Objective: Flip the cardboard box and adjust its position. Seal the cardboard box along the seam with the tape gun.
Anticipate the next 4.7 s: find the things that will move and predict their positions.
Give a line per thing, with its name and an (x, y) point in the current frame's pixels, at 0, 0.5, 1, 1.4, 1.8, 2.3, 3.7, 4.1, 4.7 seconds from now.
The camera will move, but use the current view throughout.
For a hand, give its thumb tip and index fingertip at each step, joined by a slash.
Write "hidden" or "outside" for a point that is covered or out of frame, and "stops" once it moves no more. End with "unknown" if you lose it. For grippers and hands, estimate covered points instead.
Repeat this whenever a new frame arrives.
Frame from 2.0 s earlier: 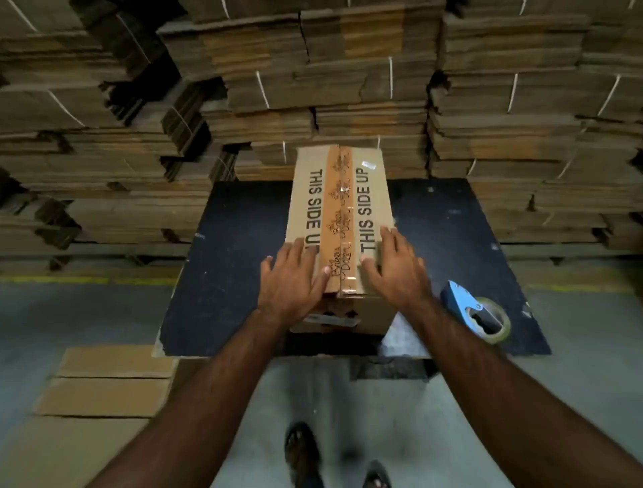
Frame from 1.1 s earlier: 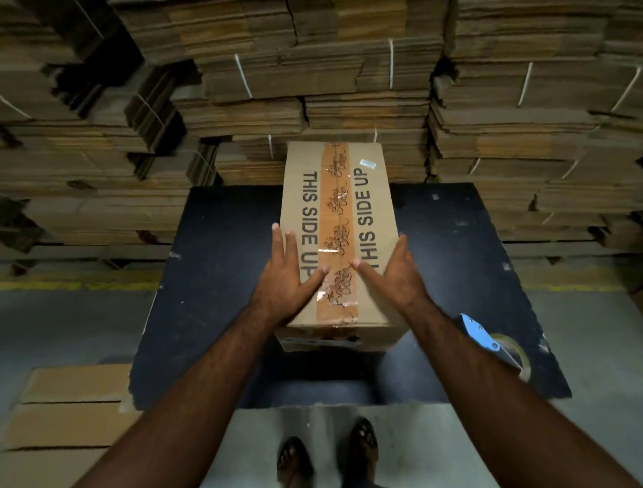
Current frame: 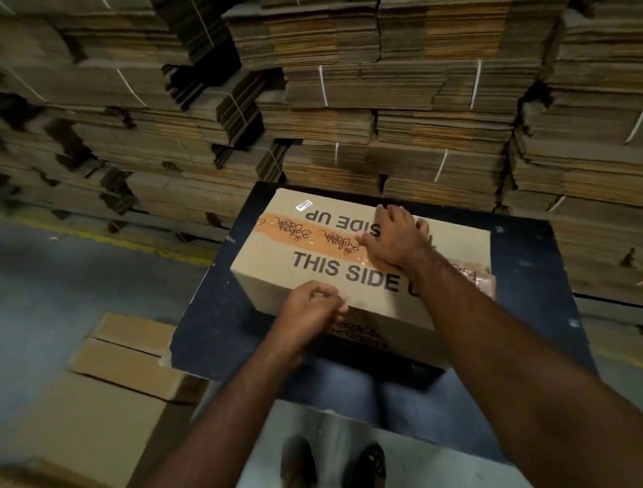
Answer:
cardboard box printed THIS SIDE UP: (360, 270) (367, 283) stops
blue tape gun with tape roll: (530, 421) (530, 421) (530, 421) (530, 421) (530, 421) (530, 416) (390, 274) (377, 294) (391, 278)
left hand: (344, 297)/(340, 293) (320, 264)/(315, 233) (311, 300)/(313, 267) (310, 299)/(311, 262) (292, 265)/(277, 231) (373, 321)/(355, 263) (347, 202)/(360, 238) (341, 234)/(347, 242) (358, 228)/(362, 237)
right hand: (358, 234)/(380, 207) (360, 277)/(382, 248) (322, 302)/(341, 271) (376, 306)/(396, 278) (457, 298)/(492, 279) (527, 365)/(549, 373) (374, 290)/(390, 242) (352, 311)/(378, 257) (366, 304)/(398, 244)

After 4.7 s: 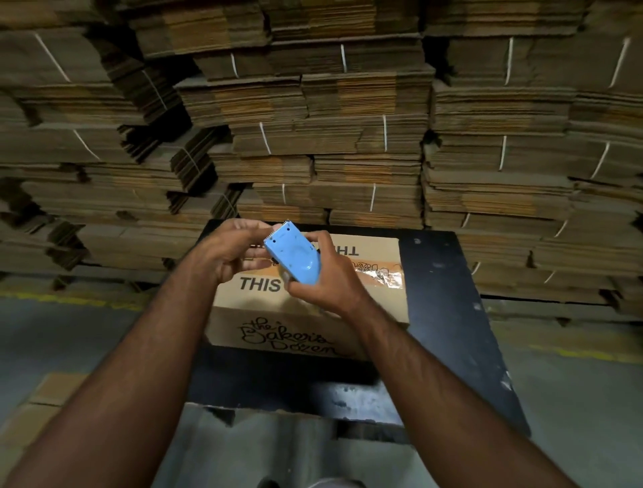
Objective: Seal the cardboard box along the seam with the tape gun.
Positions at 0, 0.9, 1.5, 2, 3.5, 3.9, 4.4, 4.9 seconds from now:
blue tape gun with tape roll: (296, 260) (273, 254) (238, 234) (237, 235) (246, 241) (266, 244) (265, 241) (284, 239)
left hand: (276, 231)/(280, 237) (216, 236)/(214, 244) (198, 241)/(199, 244) (210, 245)/(205, 253) (239, 265)/(224, 241) (243, 263)/(224, 240) (239, 253)/(233, 237) (240, 255)/(231, 234)
right hand: (284, 285)/(304, 239) (272, 269)/(271, 234) (235, 249)/(240, 226) (237, 250)/(242, 227) (240, 255)/(236, 234) (262, 257)/(255, 234) (256, 255)/(254, 237) (280, 251)/(273, 233)

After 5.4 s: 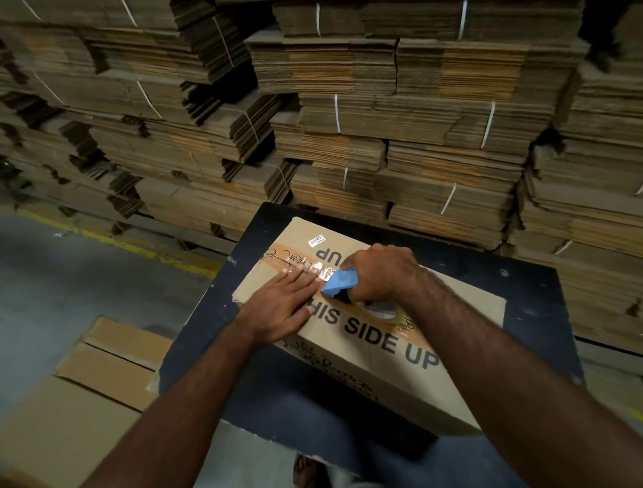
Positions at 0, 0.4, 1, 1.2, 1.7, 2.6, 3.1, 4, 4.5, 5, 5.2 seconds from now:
cardboard box printed THIS SIDE UP: (370, 317) (370, 317) (370, 317) (370, 317) (370, 317) (381, 320) (380, 319) (386, 325) (352, 308) (351, 308) (353, 303)
blue tape gun with tape roll: (359, 289) (358, 289) (385, 298) (390, 302) (390, 304) (424, 316) (425, 315) (463, 336) (432, 316) (472, 330) (472, 328)
left hand: (313, 305)/(320, 275) (323, 287)/(313, 257) (338, 304)/(323, 261) (340, 303)/(324, 260) (371, 317)/(353, 267) (404, 342)/(384, 290) (404, 338)/(380, 289) (449, 367)/(404, 303) (410, 331)/(379, 284) (434, 352)/(411, 296) (446, 346)/(407, 283)
right hand: (344, 292)/(342, 260) (343, 293)/(343, 263) (372, 303)/(363, 264) (376, 307)/(369, 271) (373, 307)/(377, 277) (408, 317)/(407, 287) (409, 319)/(411, 287) (445, 339)/(446, 306) (415, 319)/(412, 287) (454, 334)/(443, 293) (455, 330)/(445, 290)

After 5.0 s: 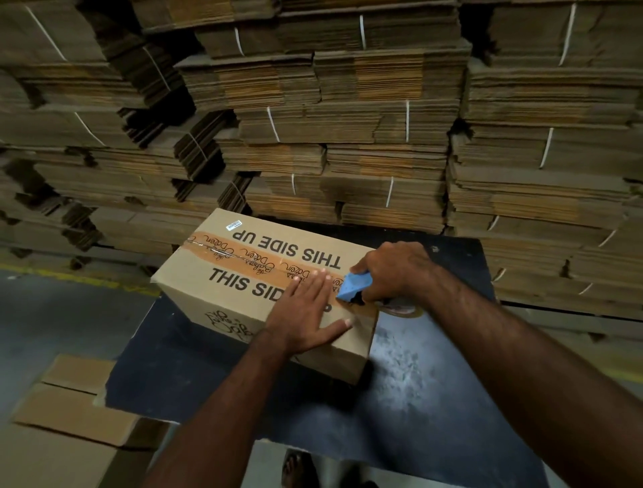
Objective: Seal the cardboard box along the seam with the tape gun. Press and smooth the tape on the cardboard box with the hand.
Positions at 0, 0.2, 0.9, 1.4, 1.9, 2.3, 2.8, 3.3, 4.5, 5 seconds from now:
cardboard box printed THIS SIDE UP: (271, 289) (273, 284) (276, 285) (279, 286) (281, 284) (284, 282) (284, 282) (284, 282) (263, 275) (247, 285)
blue tape gun with tape roll: (375, 291) (375, 289) (385, 290) (419, 305) (448, 319) (441, 324) (456, 323) (436, 368) (417, 389) (417, 389)
left hand: (346, 316)/(328, 272) (356, 309)/(325, 262) (377, 329)/(342, 268) (378, 327)/(368, 279) (381, 316)/(375, 276) (387, 321)/(391, 292) (390, 323)/(394, 289) (393, 331)/(399, 291) (354, 333)/(359, 300) (349, 336)/(352, 303)
right hand: (357, 295)/(351, 264) (357, 292)/(352, 261) (368, 294)/(359, 264) (406, 309)/(393, 271) (435, 324)/(425, 284) (427, 329)/(417, 287) (416, 334)/(418, 310) (412, 376)/(431, 340) (372, 277)/(388, 275) (366, 271)/(369, 272)

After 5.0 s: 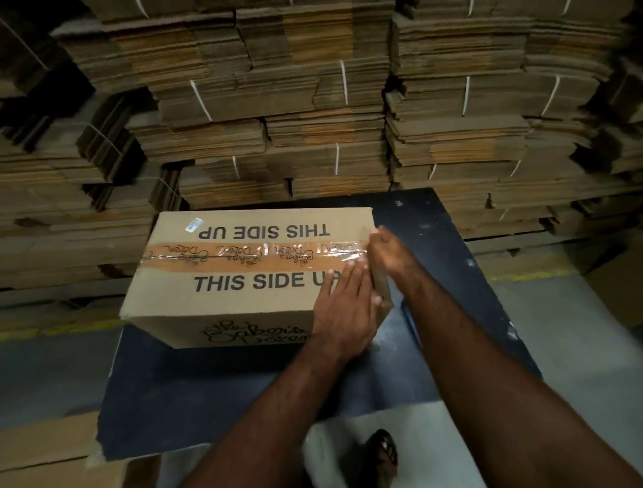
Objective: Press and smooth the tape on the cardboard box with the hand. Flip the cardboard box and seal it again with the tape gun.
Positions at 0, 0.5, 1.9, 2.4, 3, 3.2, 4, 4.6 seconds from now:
cardboard box printed THIS SIDE UP: (256, 274) (277, 272) (296, 257) (307, 266) (311, 264) (314, 267) (302, 275) (302, 275)
blue tape gun with tape roll: (416, 324) (416, 324) (416, 324) (416, 324) (416, 324) (436, 319) (431, 307) (392, 352)
left hand: (377, 294)/(366, 264) (136, 270)/(124, 254) (239, 241)/(226, 233) (263, 276)/(254, 254) (290, 305)/(262, 275) (347, 331)/(330, 295) (335, 331)/(326, 295) (293, 285)/(318, 324)
right hand: (373, 230)/(370, 232) (195, 292)/(199, 259) (324, 239)/(339, 221) (334, 284)/(362, 251) (360, 293)/(374, 268) (420, 317)/(430, 310) (445, 322)/(453, 283) (390, 378)/(375, 338)

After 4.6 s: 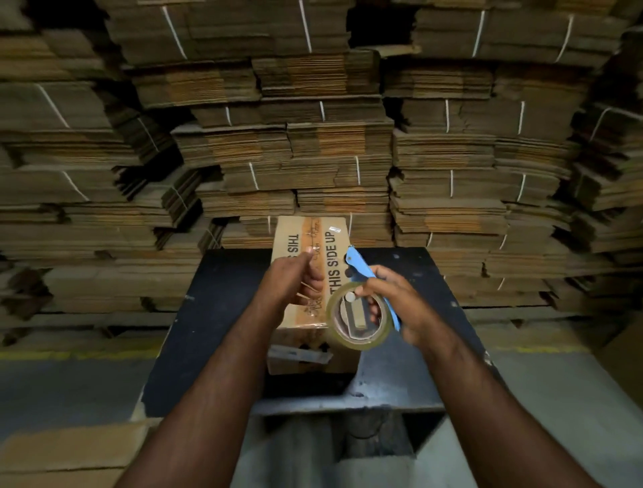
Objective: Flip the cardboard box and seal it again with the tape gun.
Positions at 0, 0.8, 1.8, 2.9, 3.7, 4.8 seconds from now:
blue tape gun with tape roll: (364, 300) (338, 319) (340, 295) (317, 320) (319, 320) (348, 313)
left hand: (310, 250)/(321, 278) (305, 280)/(304, 286) (276, 284)/(276, 291) (256, 322)/(257, 331) (274, 342)/(262, 314) (270, 342)/(274, 307)
right hand: (357, 295)/(352, 284) (322, 326)/(328, 298) (342, 301)/(324, 265) (301, 324)/(287, 298) (299, 327)/(293, 299) (338, 317)/(324, 296)

